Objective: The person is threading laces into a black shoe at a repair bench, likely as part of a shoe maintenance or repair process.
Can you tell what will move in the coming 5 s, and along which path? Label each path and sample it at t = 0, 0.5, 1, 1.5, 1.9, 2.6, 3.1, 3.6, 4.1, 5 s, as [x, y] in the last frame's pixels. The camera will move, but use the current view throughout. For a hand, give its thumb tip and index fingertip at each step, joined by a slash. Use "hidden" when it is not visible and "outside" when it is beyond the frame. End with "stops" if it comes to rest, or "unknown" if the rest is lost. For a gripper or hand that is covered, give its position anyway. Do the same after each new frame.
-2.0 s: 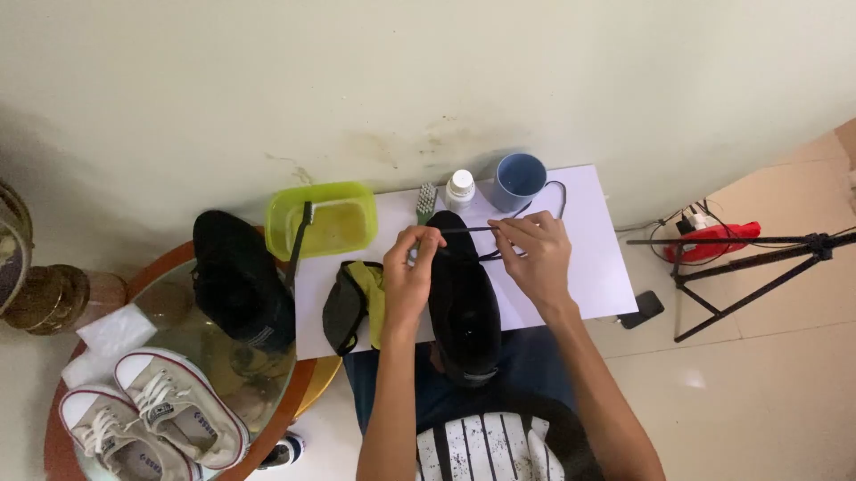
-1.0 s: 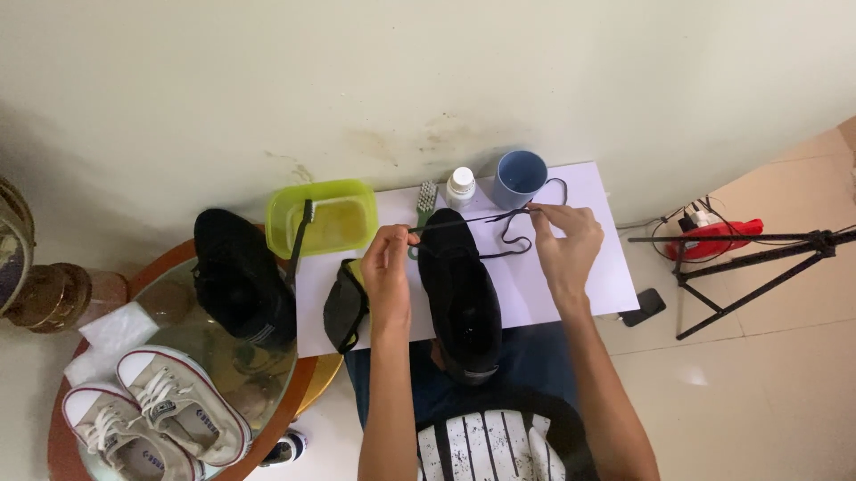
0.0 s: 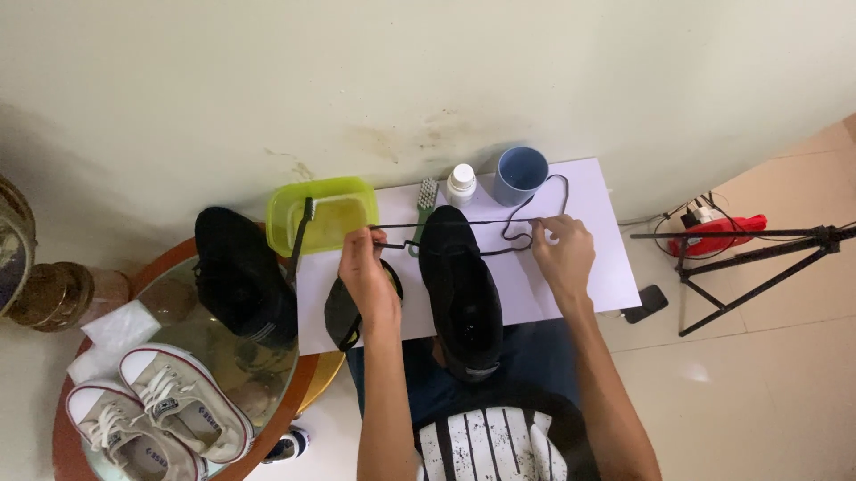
black shoelace: [475, 223] [488, 239] [485, 239] [482, 238] [481, 240] [482, 244] [482, 245] [479, 247] [477, 245] [475, 252]
left hand: [364, 228]/[377, 241] [416, 235]/[396, 224] [470, 261]/[469, 259] [470, 261]/[469, 261] [471, 261]/[468, 261] [483, 265]/[470, 266] [475, 270]/[470, 263] [470, 258]/[466, 260] [467, 258]/[467, 259] [462, 257]/[463, 258]
right hand: [538, 224]/[535, 225] [499, 237]/[492, 231] [489, 243]/[485, 228] [486, 246]/[479, 230] [482, 254]/[475, 230] [484, 256]/[480, 224] [481, 255]/[479, 228] [477, 256]/[476, 229] [476, 253]/[471, 230] [487, 259]/[485, 249]

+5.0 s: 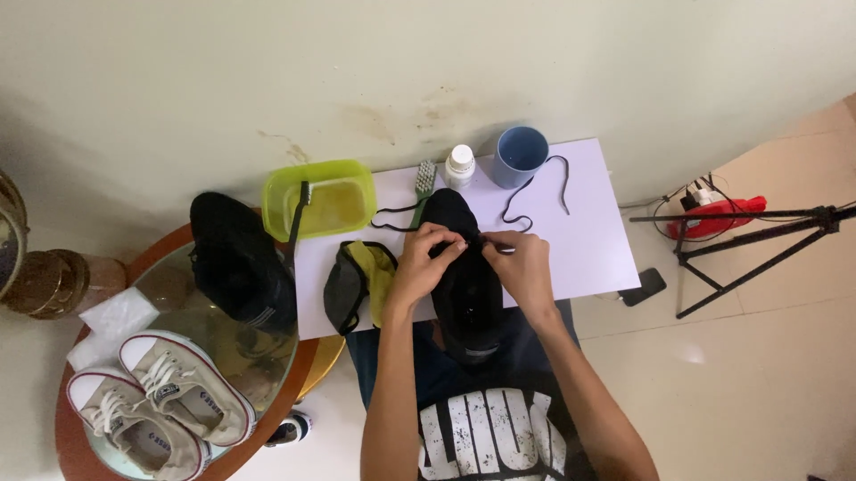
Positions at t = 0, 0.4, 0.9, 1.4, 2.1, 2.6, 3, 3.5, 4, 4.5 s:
left hand: [461, 242]/[462, 243] [463, 246]/[466, 242] [441, 233]/[446, 234] [469, 250]/[464, 237] [422, 217]/[427, 212] [471, 249]/[464, 249] [418, 220]/[423, 220] [419, 231]/[421, 239] [466, 251]/[463, 242] [465, 247]/[471, 250]

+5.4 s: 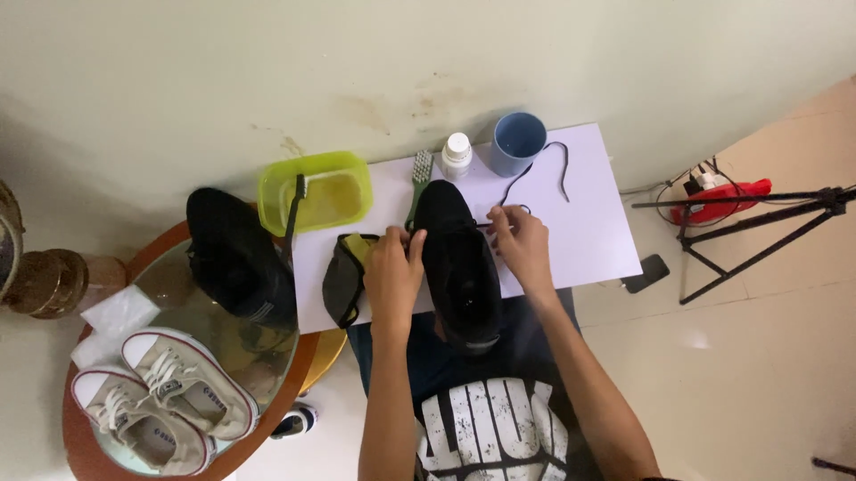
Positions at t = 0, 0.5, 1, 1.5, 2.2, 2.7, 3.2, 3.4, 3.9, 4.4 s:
black shoelace: [484, 224] [505, 218] [505, 212] [482, 225] [448, 228] [496, 208] [467, 227] [482, 218] stops
blue plastic cup: [516, 142] [516, 142] [516, 142] [516, 142] [516, 142] [516, 142] [499, 179] [530, 156] [523, 153] [506, 163]
left hand: [424, 228]/[407, 245] [454, 235]/[448, 226] [452, 236]/[449, 229] [435, 231]/[442, 217] [433, 225]/[441, 219] [395, 232]/[394, 219] [437, 254]/[435, 244] [433, 256]/[434, 250] [434, 248]/[435, 247] [428, 243]/[430, 238]
right hand: [497, 210]/[489, 218] [526, 207]/[528, 199] [536, 209]/[540, 207] [476, 205]/[478, 204] [448, 227]/[430, 220] [563, 148]/[555, 136] [467, 215]/[465, 207] [495, 204]/[485, 170] [527, 175]/[521, 140] [531, 155]/[521, 137]

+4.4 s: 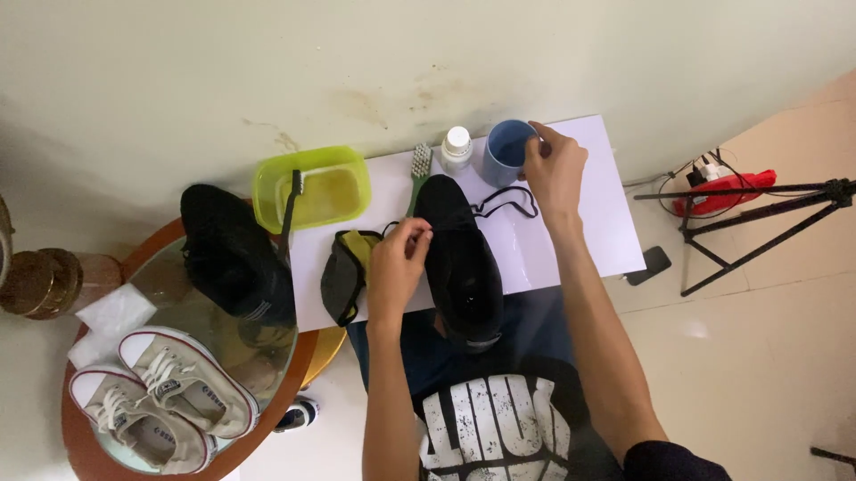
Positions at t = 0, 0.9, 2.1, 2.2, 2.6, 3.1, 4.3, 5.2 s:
black shoelace: [490, 206] [434, 220] [432, 226] [431, 225] [428, 226] [432, 227] [434, 226] [439, 231]
left hand: [429, 234]/[430, 229] [419, 217]/[410, 189] [419, 231]/[412, 196] [421, 231]/[414, 196] [420, 235]/[410, 198] [425, 232]/[422, 200] [427, 226]/[420, 222] [446, 249]/[424, 209]
right hand: [534, 143]/[523, 123] [452, 233]/[446, 219] [467, 230]/[459, 226] [463, 233]/[452, 227] [458, 233]/[453, 236] [456, 239]/[451, 235] [445, 240]/[440, 231] [447, 237]/[447, 233]

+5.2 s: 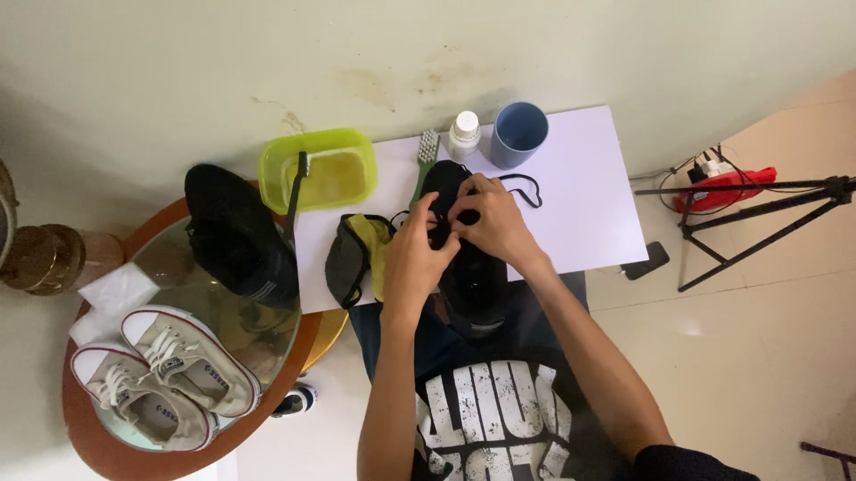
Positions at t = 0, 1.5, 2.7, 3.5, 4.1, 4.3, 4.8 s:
black shoe: [469, 251] [470, 253] [467, 250] [467, 248] [462, 242] [457, 232] [449, 222]
black shoelace: [447, 218] [451, 220] [476, 224] [487, 216] [463, 209] [456, 200] [447, 182]
gray and yellow cloth: [358, 258] [358, 258] [358, 258] [358, 258] [370, 251] [370, 253] [384, 249]
left hand: [455, 235]/[434, 195] [441, 227]/[431, 197] [437, 225]/[427, 198] [437, 222]/[432, 195] [390, 239]/[386, 217] [402, 257]/[383, 231] [390, 259]/[389, 240]
right hand: [453, 225]/[454, 221] [458, 225]/[456, 221] [473, 226]/[481, 228] [494, 188]/[503, 194] [485, 214]/[469, 194] [489, 201]/[464, 180] [478, 189]/[460, 164]

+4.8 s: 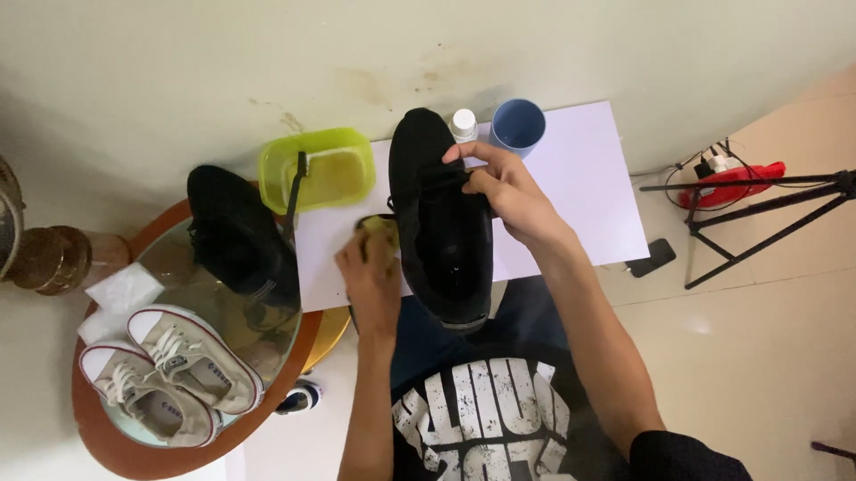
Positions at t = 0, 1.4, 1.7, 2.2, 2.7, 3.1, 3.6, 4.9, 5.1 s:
black shoe: [441, 219] [444, 204] [443, 214] [458, 229] [448, 238] [449, 237] stops
black shoelace: [439, 179] [447, 158] [445, 171] [458, 188] [448, 209] [456, 200] [469, 200] [484, 162] [487, 158]
gray and yellow cloth: [376, 246] [528, 216] [530, 190] stops
left hand: [386, 257]/[385, 238] [499, 267]/[501, 232] [481, 262]/[477, 227] [418, 257]/[427, 237] [445, 245]/[421, 195] [420, 243]/[423, 203] [427, 240]/[439, 204] [421, 205]/[425, 215] [415, 208]/[415, 217]
right hand: [470, 186]/[452, 161] [477, 173]/[459, 148] [471, 180]/[458, 154] [478, 195]/[464, 172] [473, 219]/[459, 191] [471, 195]/[460, 193] [483, 199]/[471, 199] [505, 151]/[498, 153] [515, 141]/[509, 146]

